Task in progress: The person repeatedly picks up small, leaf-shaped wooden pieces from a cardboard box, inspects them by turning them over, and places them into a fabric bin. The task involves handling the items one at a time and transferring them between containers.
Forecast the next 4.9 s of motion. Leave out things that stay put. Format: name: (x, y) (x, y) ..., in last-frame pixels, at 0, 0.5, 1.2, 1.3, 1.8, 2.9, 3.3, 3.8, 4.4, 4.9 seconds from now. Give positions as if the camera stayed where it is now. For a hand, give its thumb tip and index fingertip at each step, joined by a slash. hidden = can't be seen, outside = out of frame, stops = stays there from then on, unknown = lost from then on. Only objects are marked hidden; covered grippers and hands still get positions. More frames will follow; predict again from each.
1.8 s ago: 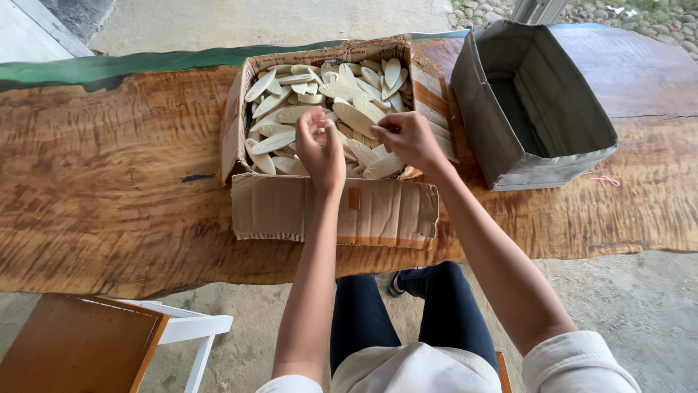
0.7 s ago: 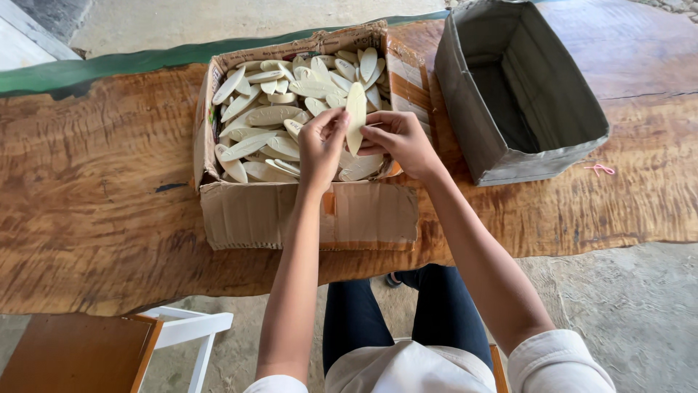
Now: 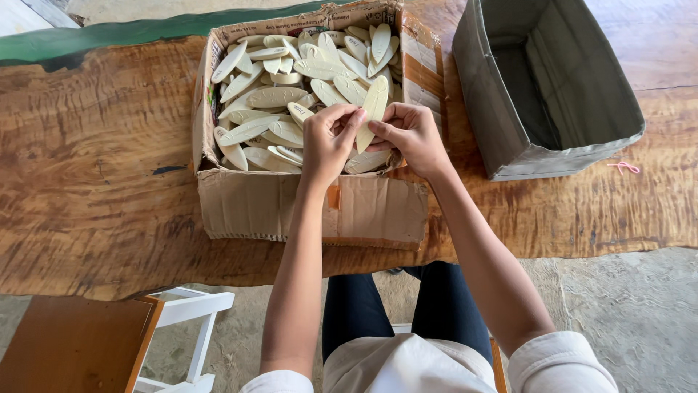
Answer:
pale leaf-shaped wooden piece: (372, 112) (372, 114) (375, 118) (373, 117) (377, 120) (377, 121) (378, 123) (387, 108) (376, 116) (377, 124)
left hand: (364, 110)/(367, 113) (366, 110)/(369, 112) (369, 113)/(373, 115) (367, 112)/(371, 115) (371, 117)/(375, 118) (370, 117)/(374, 119) (372, 120)/(376, 121) (369, 122)/(372, 111) (356, 119)/(360, 110) (363, 127)/(369, 120)
right hand: (370, 121)/(375, 126) (367, 121)/(373, 126) (379, 119)/(381, 131) (381, 117)/(379, 130) (377, 121)/(381, 132) (386, 115)/(386, 133) (383, 110)/(381, 130) (391, 106)/(386, 114) (386, 112)/(382, 112) (382, 118)/(378, 120)

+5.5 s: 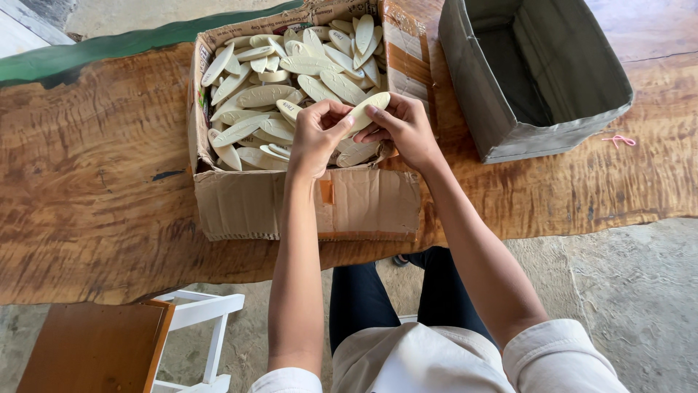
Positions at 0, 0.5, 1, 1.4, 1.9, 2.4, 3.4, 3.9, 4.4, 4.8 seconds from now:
pale leaf-shaped wooden piece: (364, 112) (363, 113) (362, 109) (351, 100) (359, 104) (359, 108) (363, 110) (370, 117) (367, 117) (371, 111)
left hand: (354, 118)/(356, 111) (352, 118)/(356, 110) (351, 107)/(352, 103) (337, 96)/(335, 89) (348, 101)/(352, 99) (349, 105)/(355, 105) (351, 105)/(357, 104) (358, 108)/(364, 107) (349, 107)/(358, 113) (357, 115)/(363, 108)
right hand: (366, 107)/(363, 110) (367, 106)/(365, 110) (371, 101)/(363, 108) (347, 127)/(350, 135) (360, 116)/(361, 124) (358, 120)/(362, 129) (357, 123)/(363, 130) (366, 103)/(362, 116) (357, 115)/(361, 115) (367, 97)/(366, 108)

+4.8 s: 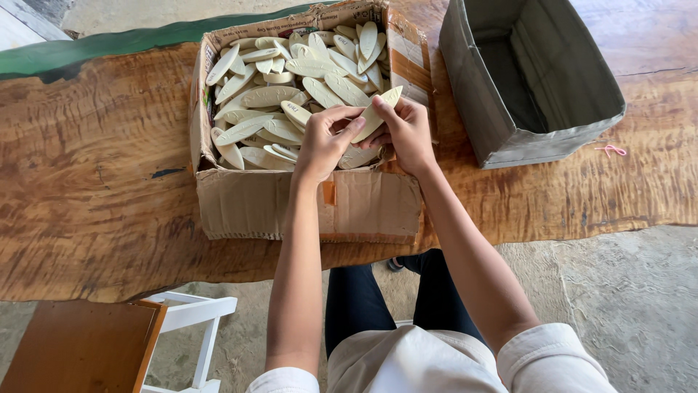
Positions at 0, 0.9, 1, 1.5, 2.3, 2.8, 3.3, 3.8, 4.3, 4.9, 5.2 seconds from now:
right hand: (373, 100)/(370, 111) (371, 101)/(367, 112) (369, 109)/(370, 112) (390, 104)/(380, 111) (389, 100)/(381, 116) (394, 99)/(384, 112) (395, 94)/(381, 110) (397, 92)/(381, 110) (401, 94)/(382, 112) (390, 100)/(379, 116) (369, 114)/(372, 113)

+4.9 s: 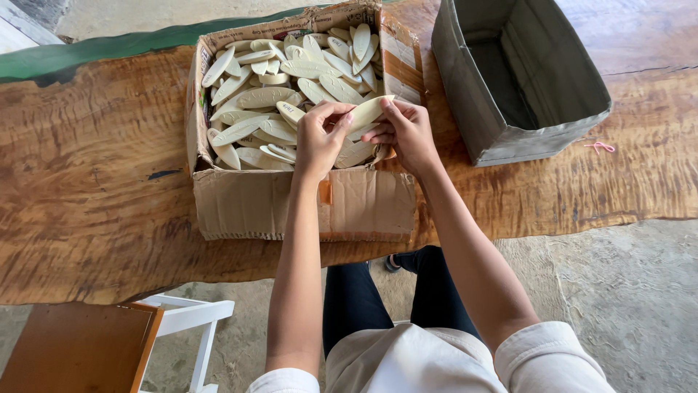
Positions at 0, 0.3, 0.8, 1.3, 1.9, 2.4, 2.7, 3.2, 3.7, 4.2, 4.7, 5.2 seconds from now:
pale leaf-shaped wooden piece: (366, 112) (366, 108) (369, 114) (371, 113) (383, 116) (462, 58) (521, 27) (475, 78) (470, 79) hidden hidden hidden
pale leaf-shaped wooden piece: (357, 154) (357, 154) (357, 154) (357, 154) (357, 154) (357, 154) (357, 154) (357, 154) (357, 154) (357, 154) (351, 147) (339, 108)
left hand: (350, 114)/(356, 109) (350, 112)/(354, 106) (355, 114)/(358, 109) (355, 116)/(356, 111) (352, 110)/(360, 101) (366, 104)/(374, 98) (367, 103)/(373, 99) (361, 104)/(366, 99) (359, 104)/(366, 100) (344, 99)/(348, 96) (298, 118)/(299, 120) (321, 100)/(326, 105)
right hand: (384, 99)/(374, 115) (364, 112)/(367, 112) (377, 100)/(373, 111) (396, 99)/(384, 107) (396, 131)/(394, 105) (471, 85)/(474, 61) (530, 35)/(531, 42) (488, 88)/(489, 89) (476, 93)/(485, 88) outside/(472, 21) (350, 147)/(349, 139) (337, 104)/(330, 107)

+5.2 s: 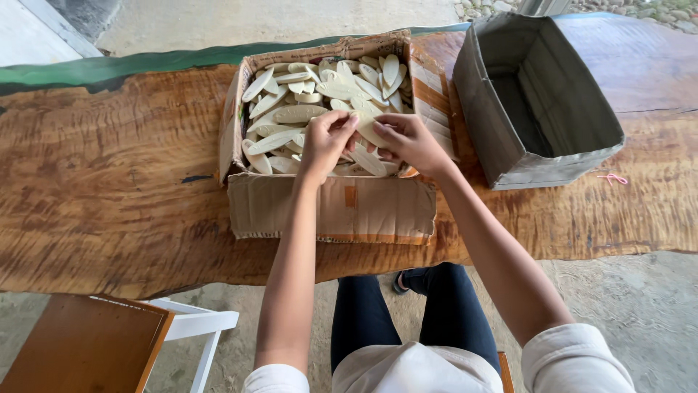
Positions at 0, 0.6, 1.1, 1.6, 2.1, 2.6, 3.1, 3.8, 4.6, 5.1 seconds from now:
pale leaf-shaped wooden piece: (370, 129) (369, 143) (362, 150) (364, 152) (363, 151) (364, 151) (363, 152) (366, 153) (363, 143) (366, 144)
right hand: (371, 124)/(363, 127) (371, 131)/(367, 135) (368, 142)/(366, 143) (366, 145)/(369, 148) (368, 143)/(367, 148) (368, 143)/(370, 150) (361, 145)/(365, 148) (362, 149)/(365, 152) (364, 152)/(361, 155) (364, 142)/(362, 157)

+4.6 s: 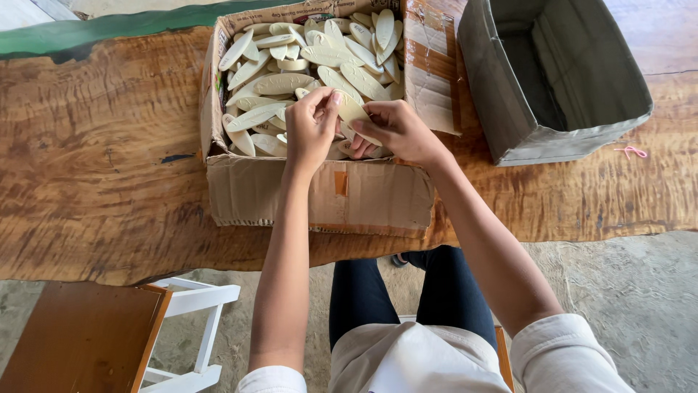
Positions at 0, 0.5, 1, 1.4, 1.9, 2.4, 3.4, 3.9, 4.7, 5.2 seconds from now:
left hand: (338, 95)/(346, 99) (339, 95)/(347, 99) (340, 96)/(347, 100) (330, 94)/(338, 101) (345, 101)/(352, 105) (329, 93)/(336, 87) (340, 103)/(344, 94) (342, 107)/(345, 97) (344, 113)/(340, 106) (333, 122)/(336, 107)
right hand: (355, 128)/(352, 132) (354, 116)/(353, 134) (357, 109)/(353, 134) (356, 113)/(357, 134) (358, 118)/(360, 125) (362, 105)/(353, 116) (364, 115)/(359, 93) stops

